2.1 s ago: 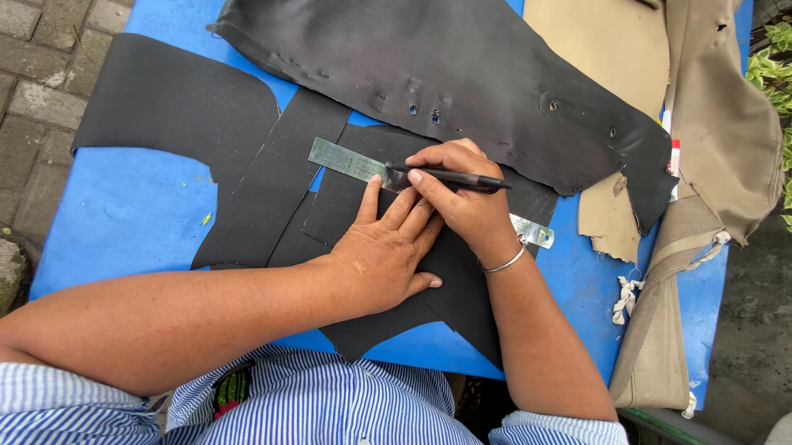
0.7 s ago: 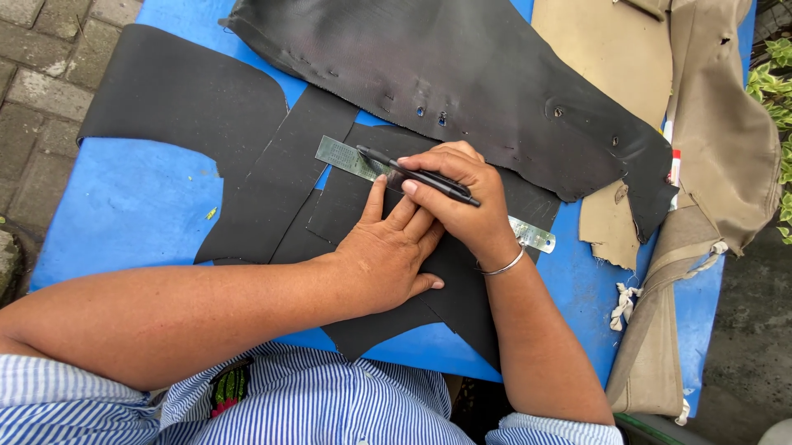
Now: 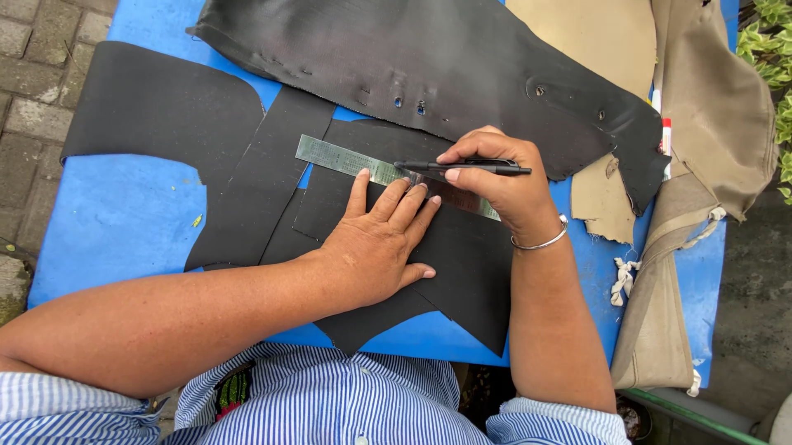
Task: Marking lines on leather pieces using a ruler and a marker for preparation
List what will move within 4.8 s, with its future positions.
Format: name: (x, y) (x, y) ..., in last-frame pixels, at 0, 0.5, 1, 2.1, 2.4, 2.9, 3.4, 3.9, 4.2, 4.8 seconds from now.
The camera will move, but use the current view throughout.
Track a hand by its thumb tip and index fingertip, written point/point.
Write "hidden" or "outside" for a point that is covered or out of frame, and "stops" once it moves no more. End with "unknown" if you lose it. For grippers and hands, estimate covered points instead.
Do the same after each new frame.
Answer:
black marker pen: (464, 167) (518, 169) (536, 163) (533, 146) (465, 158) (476, 142) (489, 148) (464, 165) (457, 169) (423, 170)
right hand: (444, 177)/(447, 160) (491, 180)/(494, 167) (510, 167)/(511, 160) (520, 165)/(528, 175) (457, 165)/(467, 174) (459, 153)/(469, 165) (458, 143)/(458, 151) (432, 166)/(436, 156) (427, 174)/(429, 157) (409, 173)/(397, 156)

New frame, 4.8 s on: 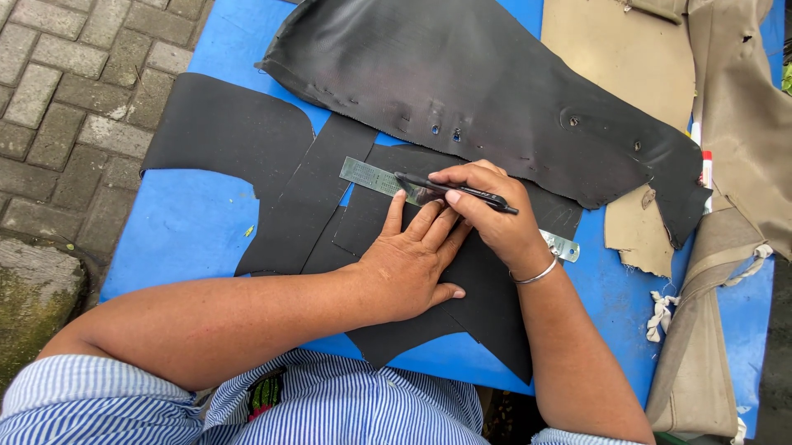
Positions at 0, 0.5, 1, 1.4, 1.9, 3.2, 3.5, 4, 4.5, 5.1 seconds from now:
black marker pen: (459, 192) (442, 190) (447, 190) (482, 190) (515, 191) (581, 201) (585, 201) (550, 195) (569, 188) (530, 179)
right hand: (446, 194)/(435, 177) (432, 200)/(436, 182) (440, 198)/(442, 178) (471, 192)/(475, 180) (499, 190)/(502, 183) (546, 207)/(553, 215) (564, 211)/(571, 225) (544, 204)/(549, 220) (562, 206)/(570, 214) (501, 182)/(510, 196)

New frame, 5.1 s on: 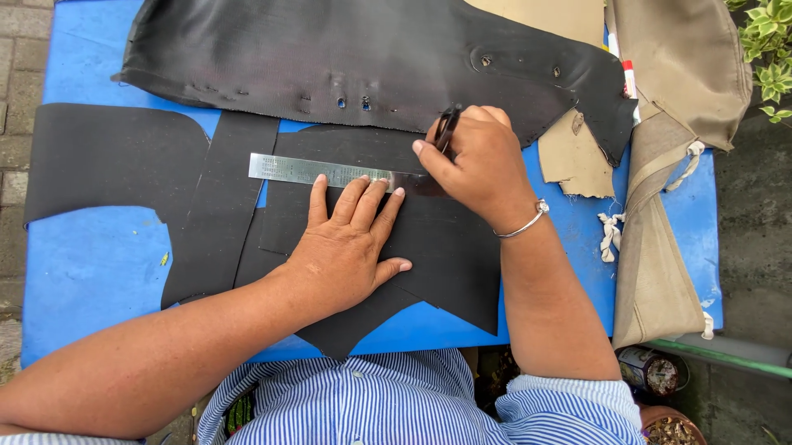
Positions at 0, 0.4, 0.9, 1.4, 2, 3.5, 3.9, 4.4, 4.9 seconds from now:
black marker pen: (445, 132) (436, 136) (413, 156) (410, 155) (382, 167) (407, 158) (464, 151) (482, 149) (463, 144)
right hand: (417, 143)/(432, 155) (396, 143)/(396, 145) (381, 161)/(374, 154) (384, 168)/(384, 155) (365, 171)/(365, 156) (389, 161)/(393, 153) (436, 158)/(442, 156) (466, 151)/(470, 158) (451, 150)/(458, 162)

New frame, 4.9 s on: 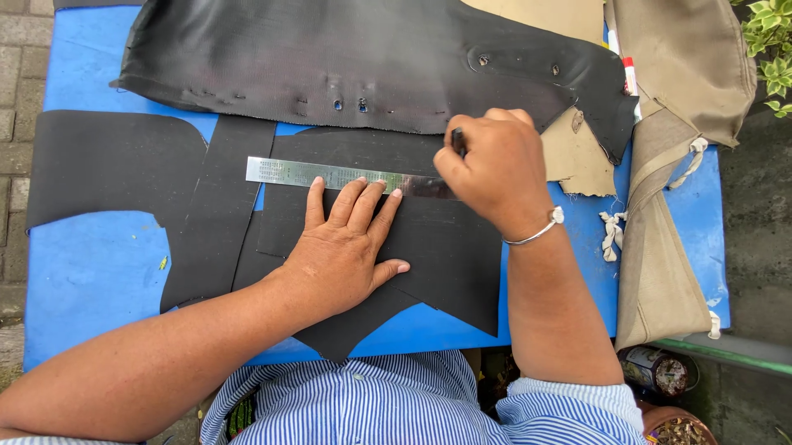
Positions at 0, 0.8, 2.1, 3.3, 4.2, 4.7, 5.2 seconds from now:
black marker pen: (459, 143) (468, 127) (417, 142) (404, 158) (447, 144) (482, 133) (493, 131)
left hand: (408, 267)/(395, 198) (407, 266)/(393, 196) (406, 267)/(393, 196) (406, 266)/(394, 195) (406, 266)/(394, 197) (406, 265)/(393, 196) (385, 222)/(385, 177)
right hand: (447, 149)/(454, 161) (455, 144)/(467, 158) (384, 140)/(380, 143) (375, 158)/(369, 157) (422, 149)/(425, 153) (471, 147)/(468, 154) (485, 142)/(480, 148)

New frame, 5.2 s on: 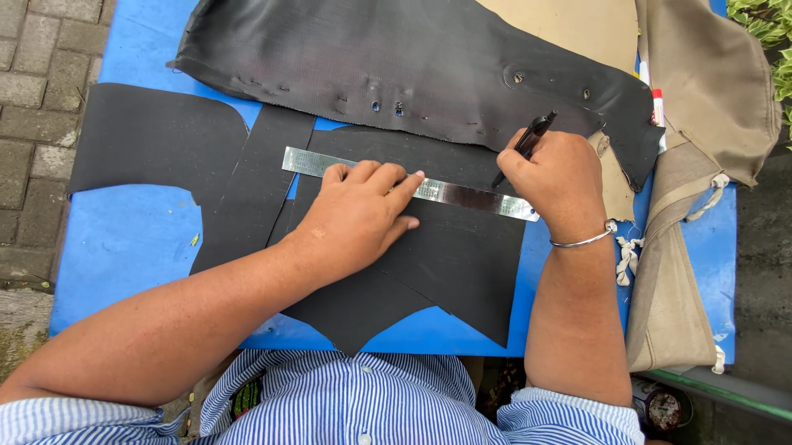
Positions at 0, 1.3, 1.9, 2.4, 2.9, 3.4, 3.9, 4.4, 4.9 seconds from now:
black marker pen: (525, 146) (431, 183) (433, 167) (432, 162) (431, 168) (432, 168) (400, 105) (385, 112) (418, 125)
steel ruler: (411, 184) (408, 183) (417, 168) stops
left hand: (412, 223)/(416, 180) (390, 182)/(388, 175) (397, 207)/(401, 150) (414, 221)/(398, 158) (416, 223)/(400, 166) (415, 223)/(403, 166) (412, 224)/(401, 168) stops
right hand: (516, 156)/(510, 161) (424, 199)/(421, 183) (435, 161)/(424, 163) (438, 160)/(418, 159) (422, 178)/(417, 162) (425, 176)/(419, 163) (363, 105)/(353, 107) (364, 119)/(362, 121) (396, 131)/(403, 133)

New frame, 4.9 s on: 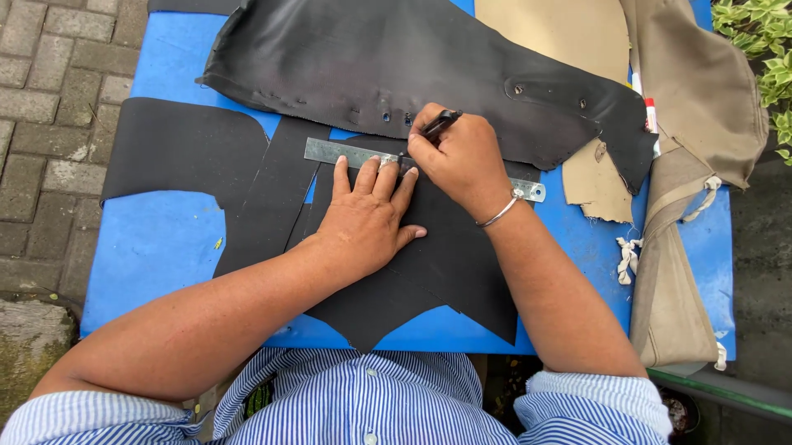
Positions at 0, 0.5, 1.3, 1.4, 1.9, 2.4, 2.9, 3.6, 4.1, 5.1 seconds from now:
black marker pen: (431, 132) (494, 147) (546, 140) (538, 140) (559, 137) (559, 136) (455, 168) (447, 164) (430, 165) (463, 157)
right hand: (410, 138)/(416, 140) (482, 148)/(484, 157) (535, 150)/(536, 160) (526, 151)/(524, 160) (548, 152)/(548, 163) (547, 154)/(546, 163) (452, 166)/(462, 170) (426, 159)/(421, 154) (408, 160)/(406, 150) (440, 152)/(436, 152)

